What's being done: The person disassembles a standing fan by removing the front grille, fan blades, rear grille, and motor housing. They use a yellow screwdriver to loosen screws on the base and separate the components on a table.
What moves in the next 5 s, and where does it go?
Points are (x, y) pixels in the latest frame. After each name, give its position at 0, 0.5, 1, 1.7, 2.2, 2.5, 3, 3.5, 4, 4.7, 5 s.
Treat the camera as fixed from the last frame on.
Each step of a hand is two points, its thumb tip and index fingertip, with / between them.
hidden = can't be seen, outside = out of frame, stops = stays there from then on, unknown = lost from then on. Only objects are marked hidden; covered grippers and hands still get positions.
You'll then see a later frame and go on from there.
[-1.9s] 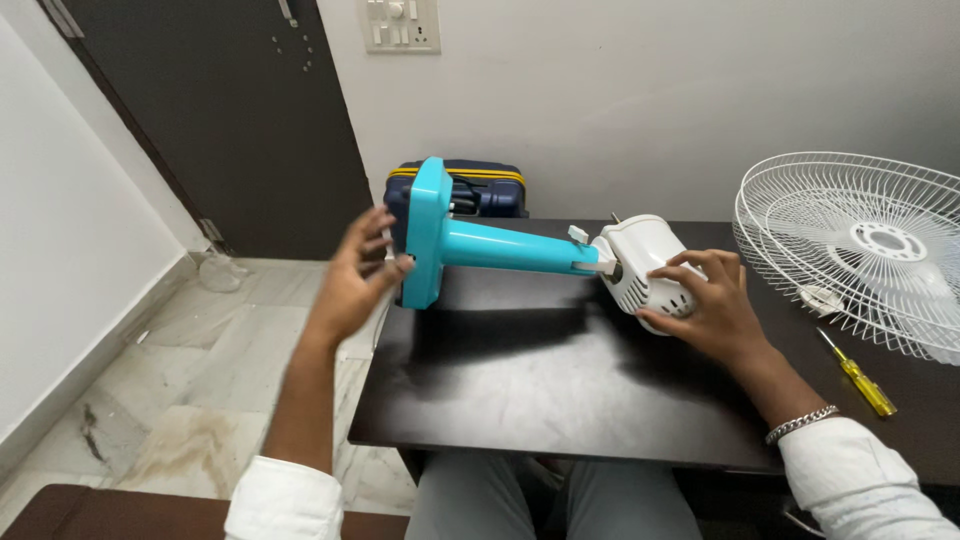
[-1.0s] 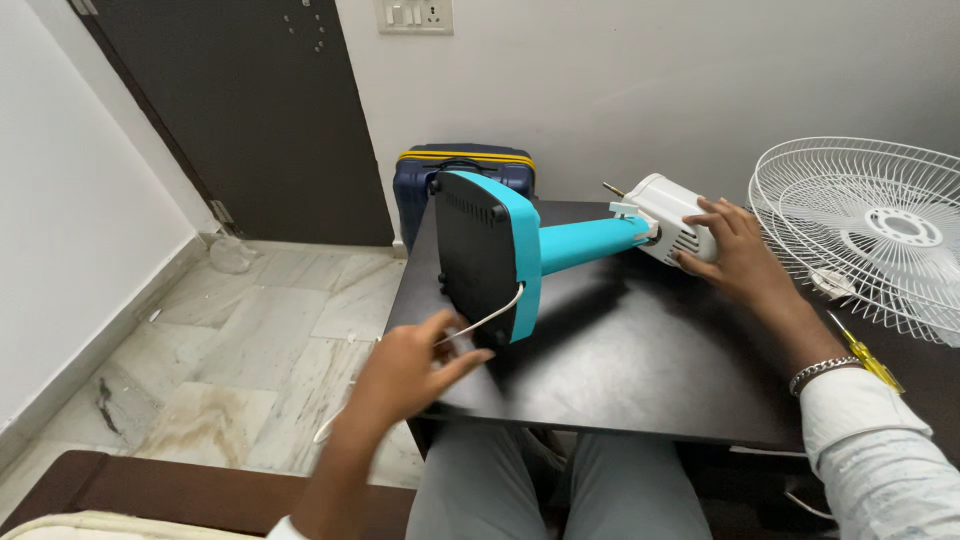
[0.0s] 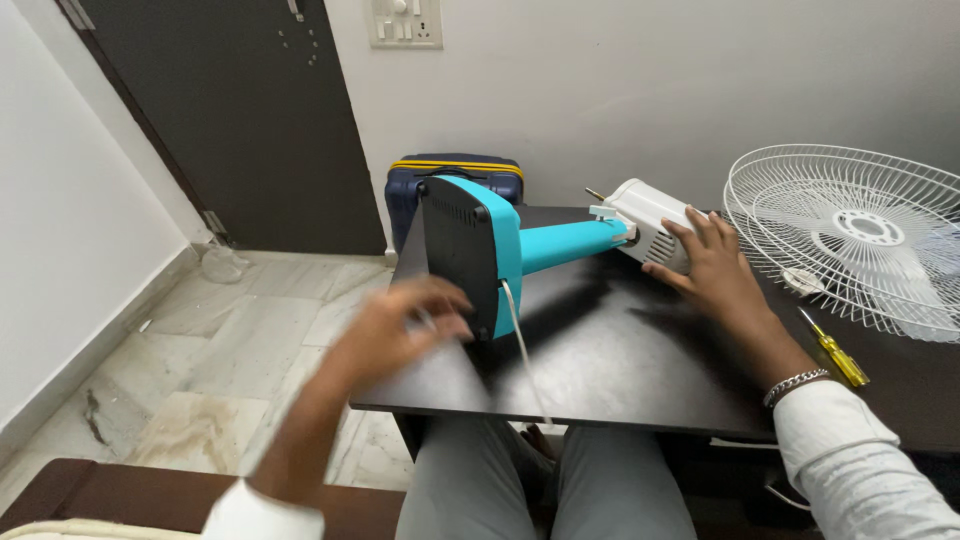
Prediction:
turquoise fan stand with white motor: (525, 251) (519, 251) (514, 264) (559, 275) (574, 268) (570, 264) (562, 272) (547, 275) (563, 279) stops
white bundled power cord: (528, 368) (528, 368) (548, 460) (791, 247) (740, 309) (727, 310) stops
yellow screwdriver: (834, 349) (834, 349) (834, 349) (834, 349) (834, 349) (834, 349) (834, 349) (834, 349) (834, 349) (839, 355) (852, 339)
left hand: (460, 330)/(462, 308) (441, 259)/(427, 204) (443, 281)/(440, 235) (529, 338)/(486, 287) (542, 337)/(507, 274) (530, 340)/(513, 278) (497, 342)/(504, 283) (492, 318)/(491, 275) (503, 353)/(515, 303) (504, 339)/(514, 297) (501, 327)/(506, 291)
right hand: (649, 273)/(669, 220) (532, 449)/(536, 370) (537, 515)/(526, 485) (793, 246)/(794, 242) (705, 255)/(692, 244) (672, 263)/(668, 226) (642, 287)/(655, 261) (624, 307)/(641, 276) (682, 302)/(682, 255) (841, 372)/(860, 359) (860, 355)/(873, 357)

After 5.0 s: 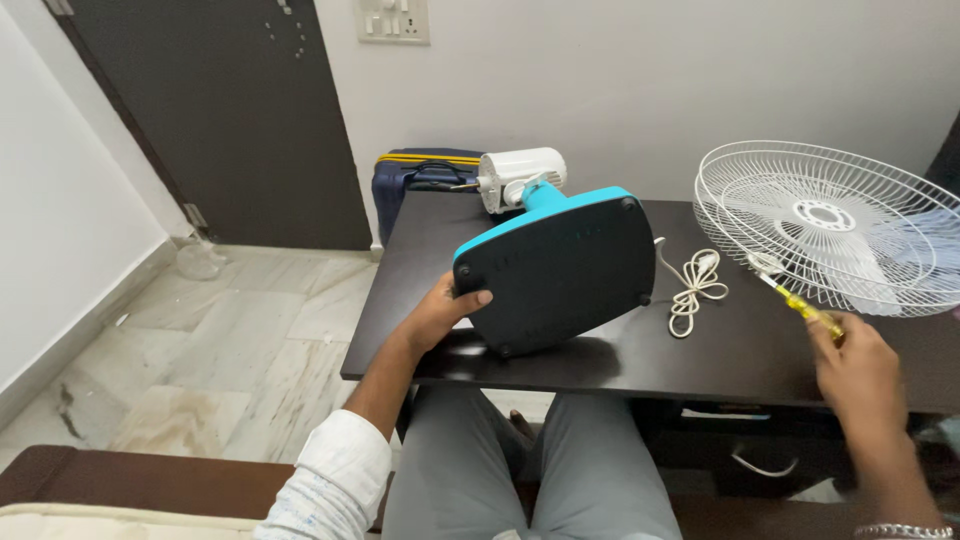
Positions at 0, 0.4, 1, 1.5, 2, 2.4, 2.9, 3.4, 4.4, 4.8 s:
turquoise fan stand with white motor: (552, 256) (554, 258) (551, 250) (554, 244) (553, 243) (555, 246) (548, 247) (546, 245) (535, 273) (538, 285)
yellow screwdriver: (802, 307) (638, 316) (483, 314) (481, 306) (480, 302) (481, 308) (519, 295) (541, 264) (562, 231) (571, 239)
left hand: (491, 296)/(495, 267) (481, 295)/(458, 244) (475, 291)/(471, 264) (475, 285)/(475, 269) (475, 287)/(476, 271) (476, 287)/(471, 267) (473, 296)/(456, 261) (473, 293)/(447, 249) (469, 331)/(451, 294) (468, 339)/(450, 303)
right hand: (810, 322)/(821, 325) (649, 329)/(659, 310) (492, 330)/(502, 314) (483, 324)/(496, 312) (480, 319)/(495, 314) (479, 322)/(492, 315) (513, 316)/(528, 306) (531, 295)/(544, 287) (550, 278)/(558, 268) (552, 284)/(559, 273)

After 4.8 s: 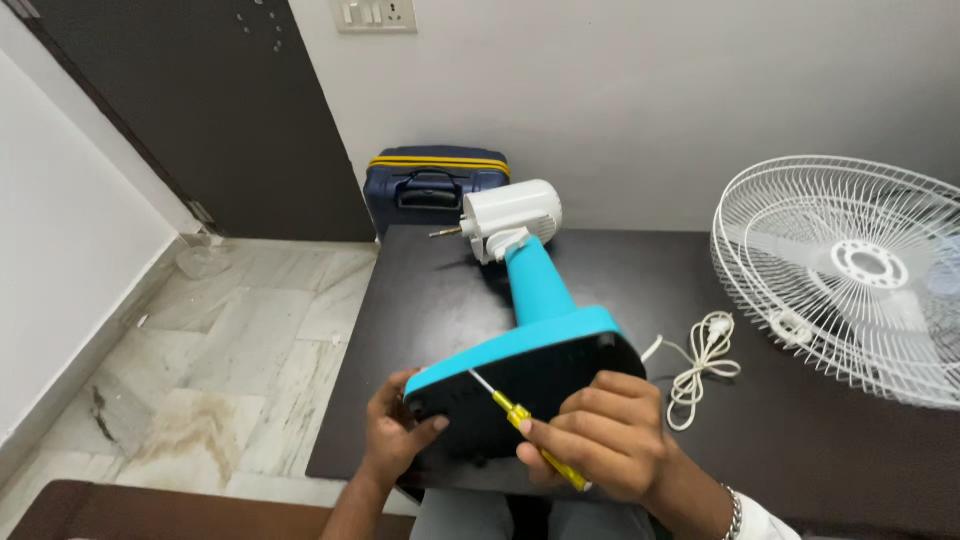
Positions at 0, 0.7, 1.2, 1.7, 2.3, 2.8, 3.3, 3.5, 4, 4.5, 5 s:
turquoise fan stand with white motor: (530, 348) (513, 231) (523, 233) (535, 294) (550, 301) (545, 316) (544, 319) stops
yellow screwdriver: (528, 428) (506, 346) (492, 362) (472, 414) (471, 432) (473, 448) (460, 460) (460, 460) (443, 470) (430, 448) (424, 449)
left hand: (447, 418)/(427, 373) (439, 281)/(416, 236) (450, 302)/(432, 255) (460, 353)/(431, 299) (449, 352)/(439, 317) (455, 372)/(440, 348) (452, 370)/(448, 356) (451, 371)/(449, 358) (446, 369)/(446, 358) stops
right hand: (519, 434)/(528, 422) (499, 347)/(513, 344) (467, 376)/(489, 367) (471, 414)/(487, 410) (455, 430)/(473, 428) (450, 437)/(477, 448) (434, 449)/(460, 457) (433, 457)/(461, 453) (435, 495)/(436, 486) (429, 503)/(409, 486) (430, 506)/(423, 504)

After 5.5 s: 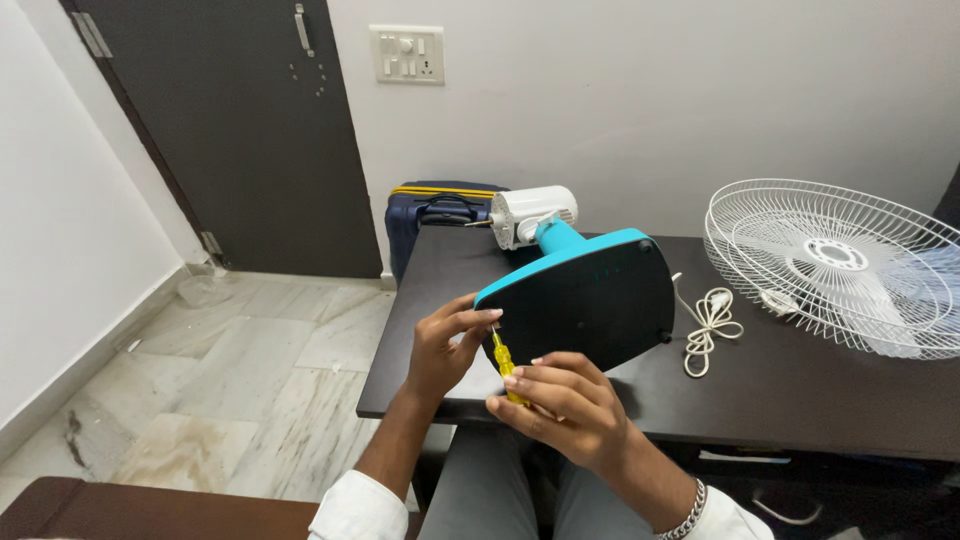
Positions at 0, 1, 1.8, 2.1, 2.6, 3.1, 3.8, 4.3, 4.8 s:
yellow screwdriver: (506, 364) (513, 358) (506, 356) (509, 355) (511, 352) (506, 359) (515, 355) (511, 343) (526, 373)
right hand: (498, 407)/(492, 400) (498, 405)/(505, 376) (502, 412)/(498, 399) (505, 403)/(501, 394) (515, 389)/(507, 384) (505, 404)/(503, 400) (504, 396)/(512, 389) (513, 393)/(508, 387) (527, 394)/(537, 383)

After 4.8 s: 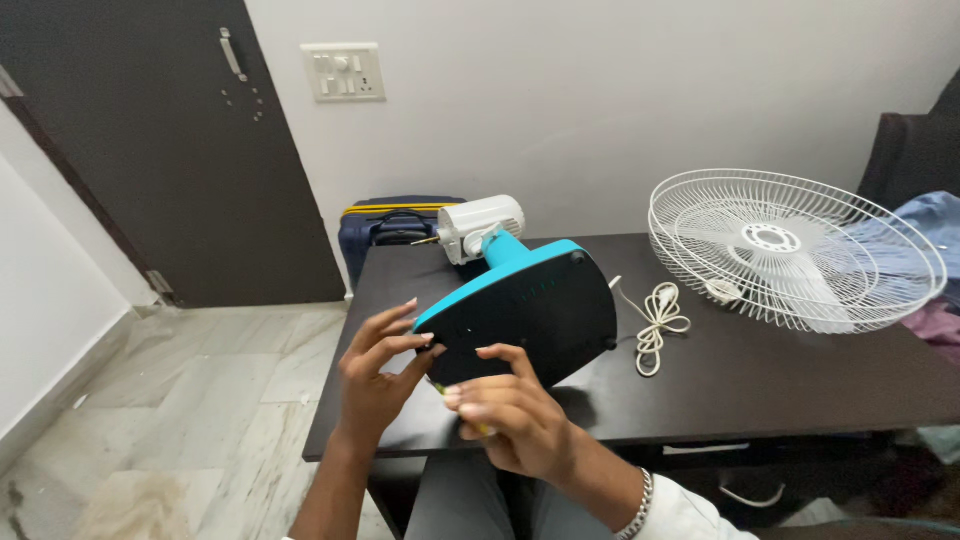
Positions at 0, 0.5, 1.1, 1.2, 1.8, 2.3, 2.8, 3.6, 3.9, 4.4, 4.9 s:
yellow screwdriver: (456, 402) (488, 353) (466, 337) (464, 340) (461, 345) (468, 349) (472, 343) (568, 348) (694, 352) (820, 384) (749, 358)
small black rubber foot: (426, 347) (446, 341) (439, 338) (437, 341) (429, 345) (424, 345) (428, 348) (520, 350) (653, 342) (771, 366) (724, 355)
left hand: (440, 351)/(426, 336) (436, 355)/(432, 338) (433, 354)/(431, 338) (433, 354)/(428, 336) (426, 350)/(422, 339) (424, 352)/(417, 349) (421, 351)/(419, 341) (458, 338)/(457, 323) (561, 336)/(565, 319) (673, 360)/(679, 352) (671, 405)/(677, 394)
right hand: (459, 423)/(465, 412) (455, 361)/(458, 334) (437, 350)/(438, 329) (437, 348)/(436, 328) (430, 356)/(430, 335) (438, 357)/(426, 331) (433, 358)/(426, 338) (527, 364)/(521, 348) (650, 351)/(654, 340) (775, 378)/(771, 362) (726, 365)/(725, 349)

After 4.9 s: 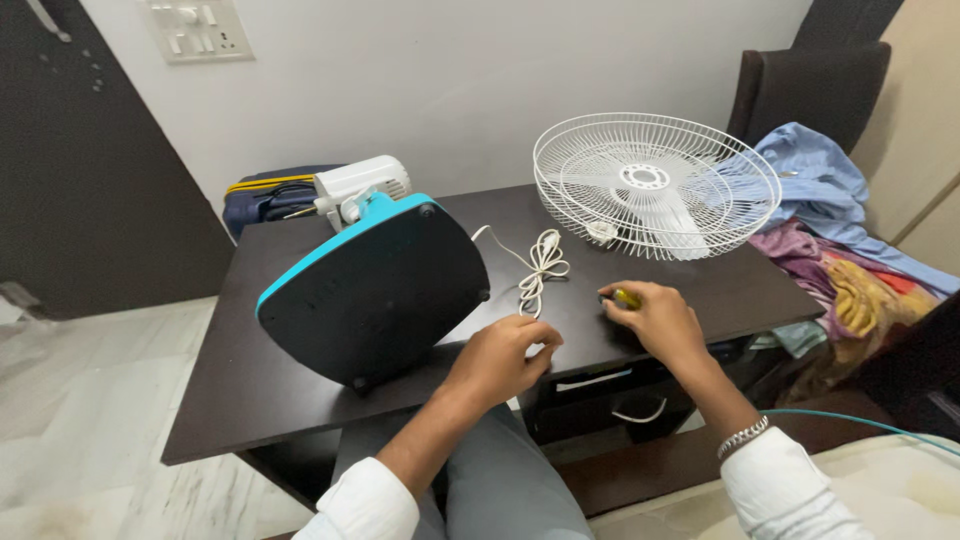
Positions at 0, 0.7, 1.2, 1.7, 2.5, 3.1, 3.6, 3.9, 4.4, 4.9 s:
turquoise fan stand with white motor: (374, 276) (374, 276) (374, 276) (385, 279) (363, 295) (368, 292) (371, 292) (369, 289) (371, 286) (368, 279)
yellow screwdriver: (626, 299) (604, 285) (627, 275) (574, 294) (458, 283) (455, 284) (455, 281) (449, 280) (447, 279) (439, 271)
small black rubber foot: (603, 299) (583, 287) (571, 299) stops
left hand: (550, 353)/(556, 342) (544, 330)/(547, 320) (457, 346)/(455, 334) (321, 319)/(295, 273) (379, 263)/(364, 214) (424, 243)/(421, 224) (424, 234)/(423, 231) stops
right hand: (606, 307)/(605, 292) (585, 296)/(588, 271) (597, 273)/(608, 261) (582, 261)/(556, 263) (433, 274)/(446, 263) (431, 276)/(436, 267) (428, 273)/(435, 258) (430, 292)/(448, 252) (436, 300)/(438, 276) (427, 284)/(439, 273)

